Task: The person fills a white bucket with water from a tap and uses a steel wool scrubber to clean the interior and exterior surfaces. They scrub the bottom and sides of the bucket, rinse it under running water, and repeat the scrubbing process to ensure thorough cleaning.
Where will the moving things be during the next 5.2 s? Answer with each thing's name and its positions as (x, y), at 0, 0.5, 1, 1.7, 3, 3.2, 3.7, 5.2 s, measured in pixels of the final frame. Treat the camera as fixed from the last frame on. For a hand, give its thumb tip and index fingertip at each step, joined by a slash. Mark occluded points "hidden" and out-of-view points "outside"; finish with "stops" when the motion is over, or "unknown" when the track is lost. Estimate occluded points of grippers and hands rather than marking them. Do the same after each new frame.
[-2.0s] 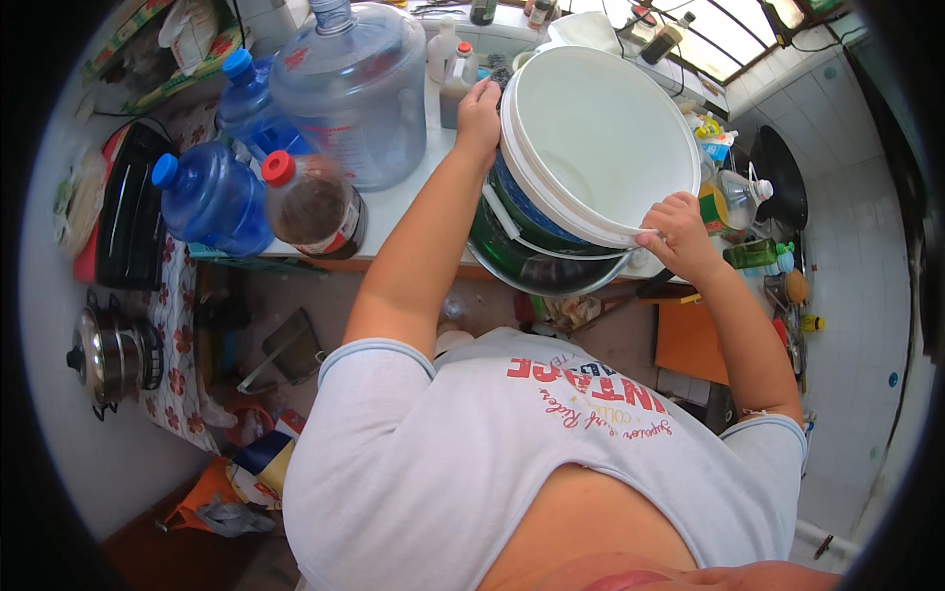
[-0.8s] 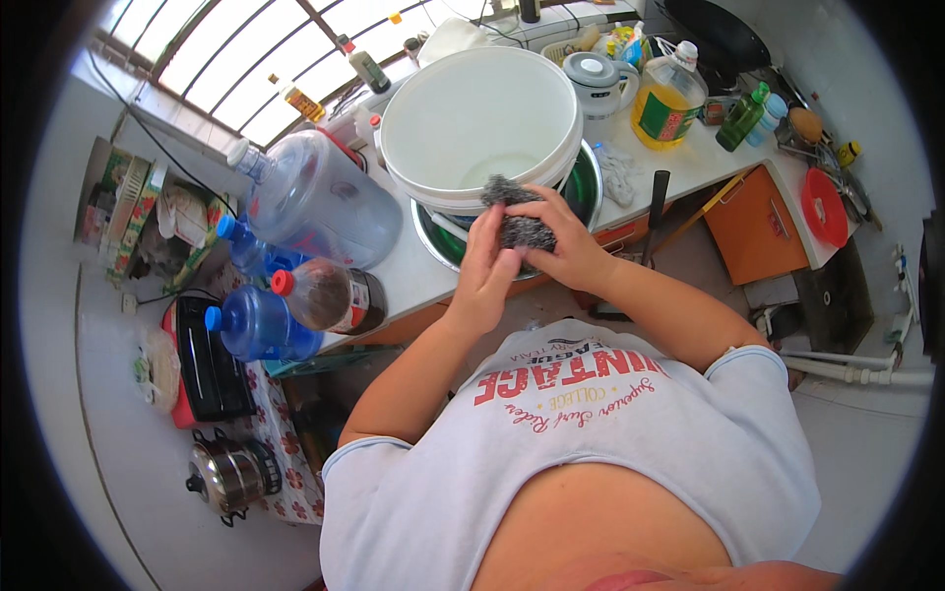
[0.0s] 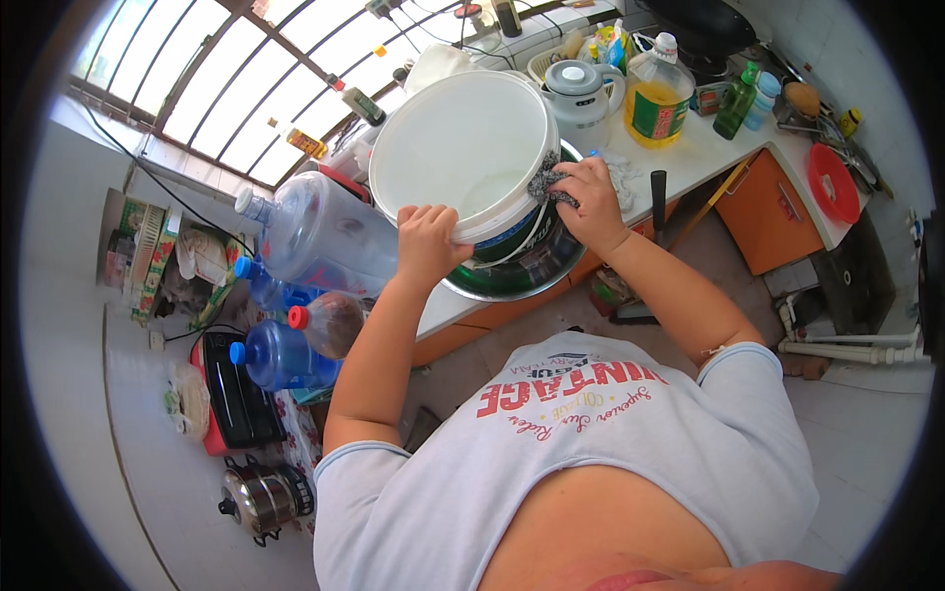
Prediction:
white bucket with blue and green label: (465, 163) (465, 153) (460, 162) (467, 165) (705, 173) (812, 242) (871, 303) (870, 281)
steel wool scrubber: (549, 180) (489, 229) (487, 227) (586, 136) hidden hidden (893, 380) (879, 332)
left hand: (464, 242)/(452, 230) (471, 244)/(457, 227) (475, 238)/(465, 224) (400, 188)/(409, 186) outside (801, 67)/(794, 98) (865, 215)/(860, 224) (856, 242)/(849, 252)
right hand: (565, 199)/(557, 188) (510, 246)/(501, 239) (514, 233)/(504, 220) (549, 122)/(564, 126) unknown

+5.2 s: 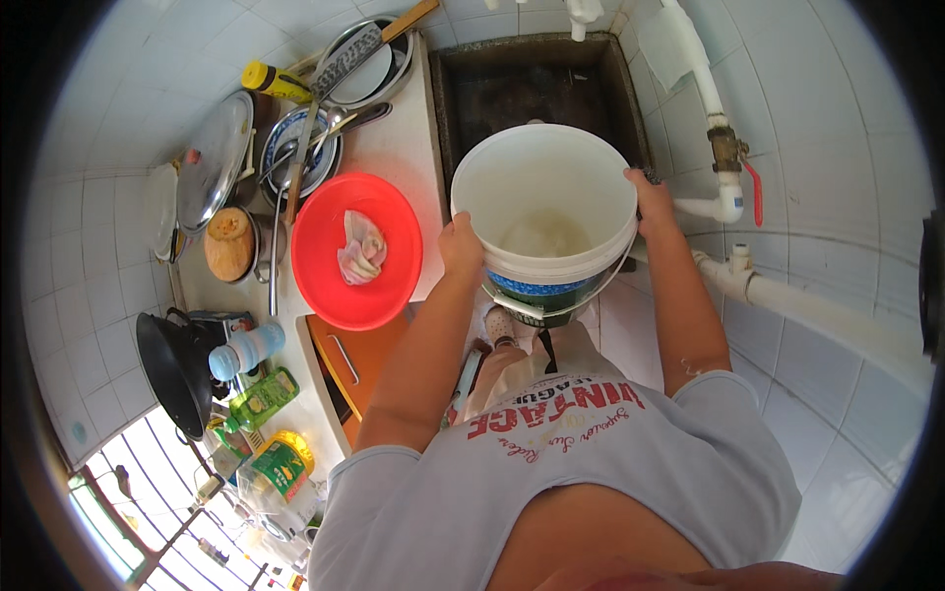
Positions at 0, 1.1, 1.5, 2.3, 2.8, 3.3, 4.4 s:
white bucket with blue and green label: (543, 214) (541, 196) (537, 193) (539, 198) (531, 165) (546, 123) (566, 116)
steel wool scrubber: (647, 177) (627, 105) (623, 103) (643, 124) (645, 78) (673, 56) (598, 21)
left hand: (464, 211)/(478, 219) (465, 93)/(466, 110) (464, 95)/(465, 110) (455, 150)/(462, 161) (443, 128)/(450, 135) (493, 68)/(495, 83) (507, 151)/(478, 126)
right hand: (627, 171)/(629, 174) (603, 96)/(624, 105) (600, 95)/(629, 107) (628, 124)/(643, 126) (626, 83)/(653, 73) (642, 59)/(676, 63) (601, 36)/(601, 7)

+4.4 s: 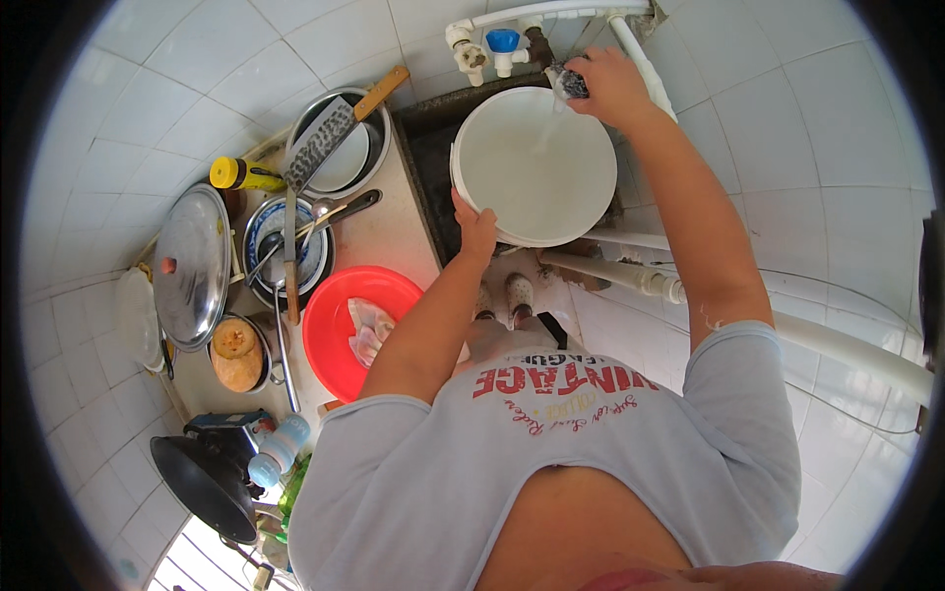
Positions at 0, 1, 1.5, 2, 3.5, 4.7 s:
steel wool scrubber: (571, 84) (545, 201) (542, 210) (508, 245) (496, 145) (557, 221)
left hand: (488, 213)/(453, 189) (541, 168)/(539, 171) (541, 177)/(547, 187) (478, 165)/(460, 135) (471, 166)/(451, 157) (461, 159)/(446, 153)
right hand: (576, 100)/(573, 69) (542, 168)/(531, 174) (532, 178)/(532, 186) (486, 237)/(486, 224) (504, 128)/(502, 133) (548, 218)/(543, 211)

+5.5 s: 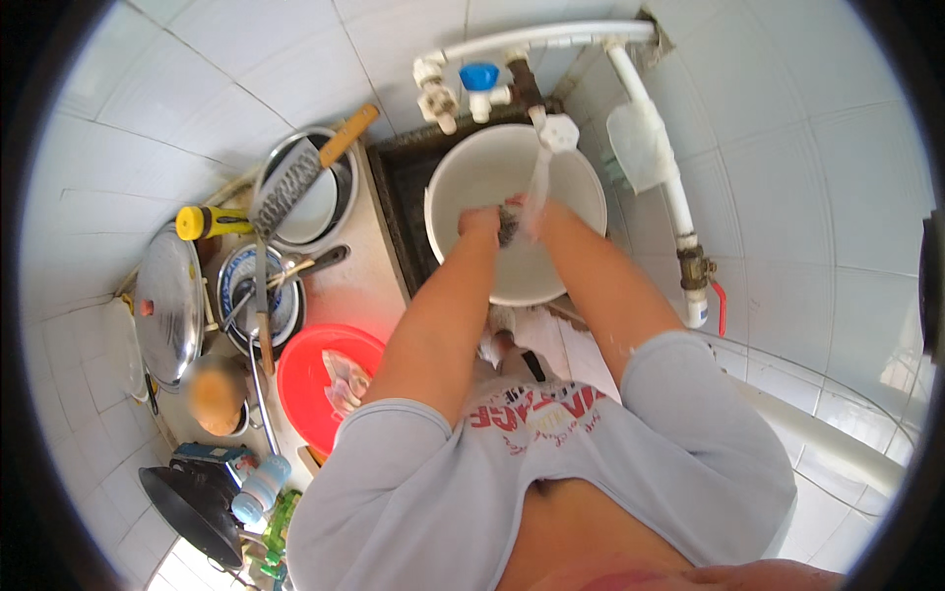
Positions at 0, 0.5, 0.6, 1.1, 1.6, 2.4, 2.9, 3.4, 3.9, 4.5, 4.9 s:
steel wool scrubber: (506, 226) (494, 214) (492, 215) (523, 248) (538, 254) (536, 215) (536, 240) (538, 235) (540, 230) (340, 297) (340, 297)
left hand: (495, 207)/(485, 211) (495, 233)/(492, 215) (496, 232)/(494, 215) (520, 214)/(522, 220) (522, 235)/(523, 246) (518, 200)/(521, 209) (497, 201)/(510, 200) (523, 203)/(526, 205) (472, 263)/(460, 253) (450, 331)/(451, 327) (462, 250)/(424, 238)
right hand: (513, 196)/(509, 198) (500, 179)/(496, 182) (495, 182)/(489, 185) (508, 217)/(503, 227) (569, 136)/(567, 103) (534, 114)/(574, 115) (508, 197)/(504, 202) (519, 212)/(527, 214) (521, 210)/(525, 204) (377, 304)/(363, 270) (577, 247)/(586, 238)

